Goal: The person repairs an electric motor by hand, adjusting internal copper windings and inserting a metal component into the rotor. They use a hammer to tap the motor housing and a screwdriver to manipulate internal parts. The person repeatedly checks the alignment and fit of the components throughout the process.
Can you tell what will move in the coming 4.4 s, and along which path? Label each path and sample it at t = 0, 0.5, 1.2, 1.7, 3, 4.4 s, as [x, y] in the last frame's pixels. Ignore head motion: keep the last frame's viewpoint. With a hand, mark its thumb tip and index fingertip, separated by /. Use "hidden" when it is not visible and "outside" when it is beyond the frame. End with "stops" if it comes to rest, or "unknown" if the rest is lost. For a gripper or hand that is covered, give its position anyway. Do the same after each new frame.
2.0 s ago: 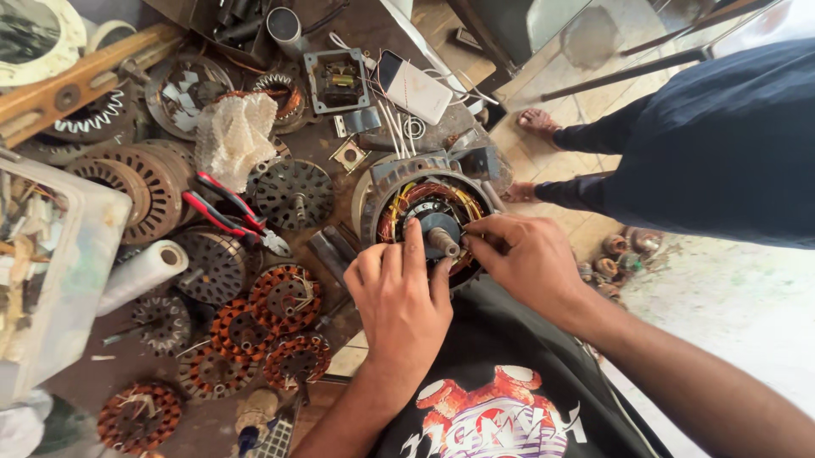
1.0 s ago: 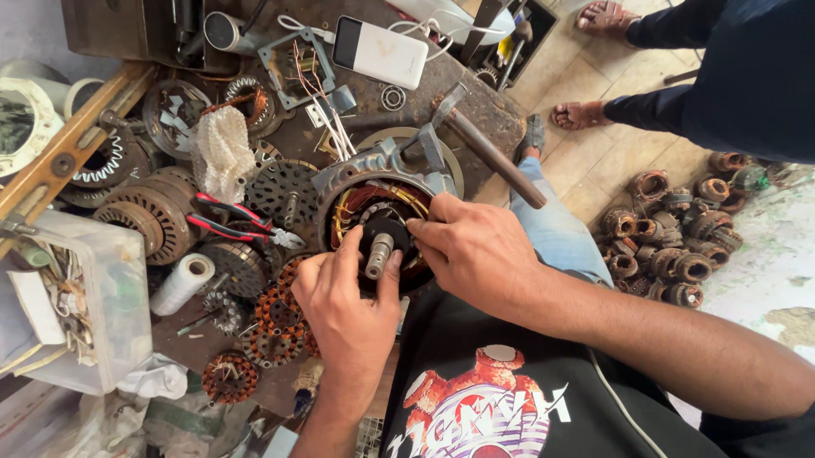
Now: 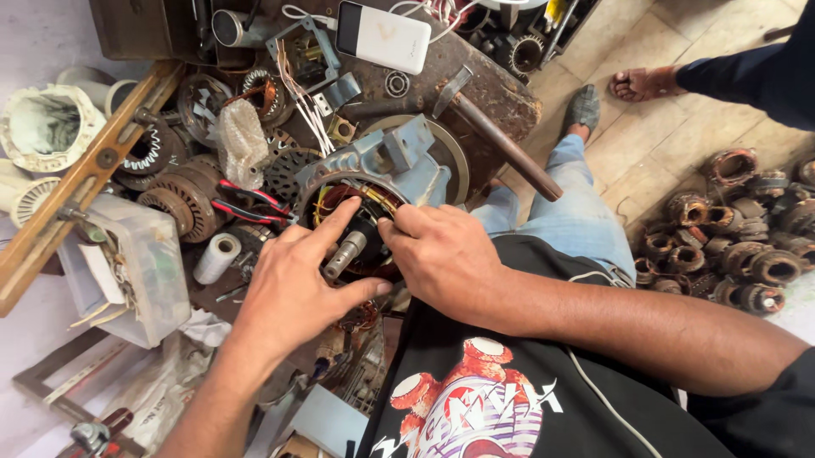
right hand: [394, 255]/[382, 226] [390, 261]/[381, 224] [384, 228]/[384, 209] [392, 229]/[390, 204] [387, 249]/[380, 214] [390, 243]/[381, 212]

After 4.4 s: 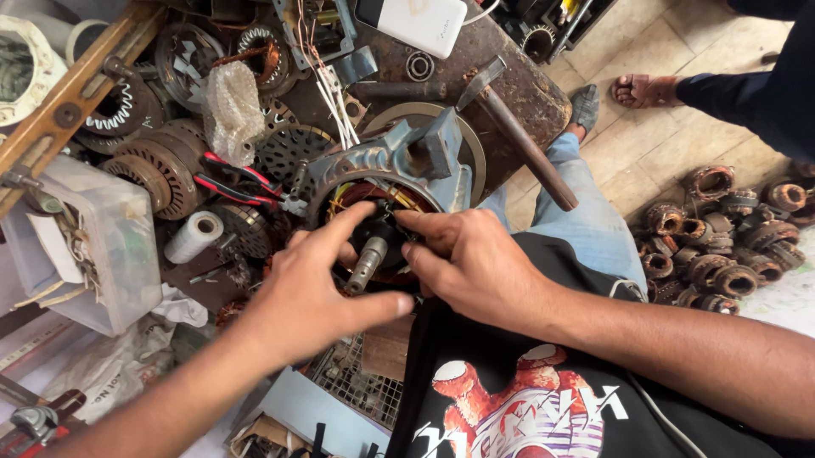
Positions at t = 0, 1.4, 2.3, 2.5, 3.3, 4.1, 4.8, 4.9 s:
blue-grey electric motor with copper windings: [385, 206] [385, 214] [377, 202] [369, 180] [364, 152] [376, 195] [393, 214] [392, 211]
left hand: [396, 306]/[363, 204] [394, 280]/[333, 248] [389, 275]/[327, 249] [380, 274]/[323, 250] [317, 301]/[340, 288] [382, 266]/[333, 244] [394, 259]/[364, 219] [395, 257]/[365, 217]
right hand: [410, 252]/[398, 214] [432, 276]/[393, 240] [446, 257]/[429, 259] [429, 264]/[416, 270] [382, 296]/[383, 311] [382, 225]/[403, 275] [461, 236]/[442, 221] [467, 230]/[448, 222]

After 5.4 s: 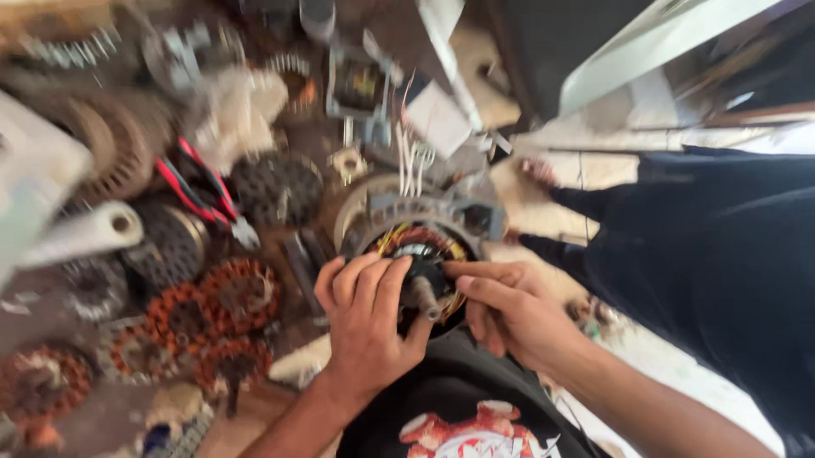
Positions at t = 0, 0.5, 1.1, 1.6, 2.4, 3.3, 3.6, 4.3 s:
left hand: [427, 305]/[407, 254] [433, 302]/[426, 249] [438, 298]/[430, 252] [437, 289]/[428, 249] [437, 295]/[429, 254] [442, 293]/[424, 243] [446, 291]/[420, 242] [452, 292]/[427, 246]
right hand: [467, 282]/[444, 271] [449, 282]/[424, 267] [444, 290]/[426, 272] [453, 278]/[443, 266] [450, 268]/[447, 264] [455, 283]/[437, 244] [461, 269]/[442, 245] [463, 265]/[441, 246]

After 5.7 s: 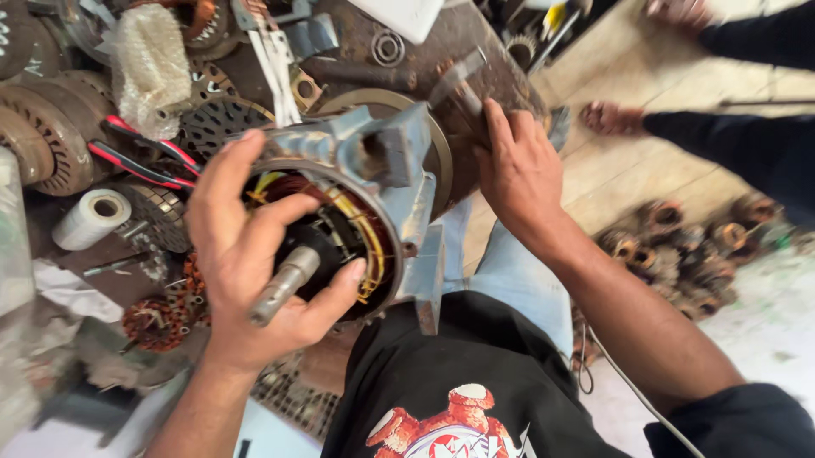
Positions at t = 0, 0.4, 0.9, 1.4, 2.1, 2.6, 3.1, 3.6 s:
blue-grey electric motor with copper windings: [331, 223] [330, 213] [341, 188] [327, 181] [327, 178] [323, 195] [327, 211] [328, 221]
hammer with wooden handle: [481, 117] [520, 214] [498, 218] [505, 202] [503, 223] [532, 198] [542, 187] [487, 105]
left hand: [357, 259]/[309, 201] [371, 245]/[328, 189] [368, 242]/[342, 195] [356, 235]/[331, 175] [365, 249]/[331, 181] [351, 246]/[322, 186] [362, 262]/[326, 200] [364, 256]/[317, 198]
right hand: [480, 151]/[489, 95] [543, 267]/[523, 224] [508, 275]/[487, 206] [534, 274]/[527, 214] [501, 283]/[490, 220] [542, 269]/[531, 260] [568, 254]/[569, 180] [496, 149]/[491, 107]

